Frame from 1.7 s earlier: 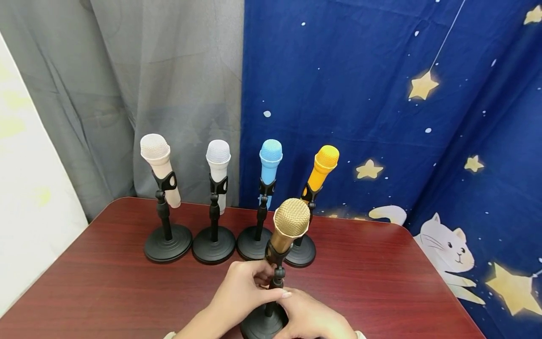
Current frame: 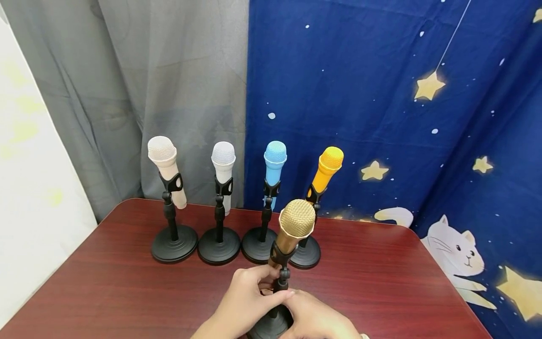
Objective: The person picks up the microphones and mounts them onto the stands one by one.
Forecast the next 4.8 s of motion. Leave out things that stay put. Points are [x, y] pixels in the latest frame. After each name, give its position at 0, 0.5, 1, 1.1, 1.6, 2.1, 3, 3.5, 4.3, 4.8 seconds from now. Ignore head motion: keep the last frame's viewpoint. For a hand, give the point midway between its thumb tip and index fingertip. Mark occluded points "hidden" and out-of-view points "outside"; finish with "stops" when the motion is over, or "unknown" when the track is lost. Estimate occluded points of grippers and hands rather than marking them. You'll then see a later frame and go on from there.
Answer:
gold microphone on black stand: [282, 261] [282, 260] [281, 261] [281, 262] [281, 261] [281, 261] [268, 261] [223, 260] [125, 249] [114, 237]
left hand: [284, 288] [285, 286] [284, 286] [284, 286] [283, 288] [284, 305] [257, 326] [217, 322] [130, 321] [117, 314]
right hand: [258, 322] [259, 322] [262, 325] [262, 325] [261, 326] [260, 327] [251, 328] [216, 324] [131, 321] [123, 317]

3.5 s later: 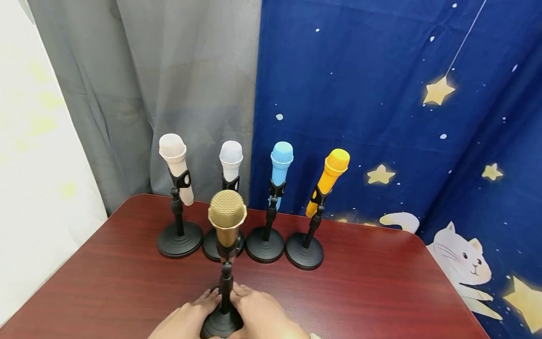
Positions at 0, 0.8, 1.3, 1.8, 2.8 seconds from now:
gold microphone on black stand: [227, 257] [134, 242] [123, 230] [115, 213] [126, 183]
left hand: [219, 317] [136, 311] [124, 304] [118, 284] [124, 247]
right hand: [218, 319] [137, 312] [130, 307] [119, 287] [125, 250]

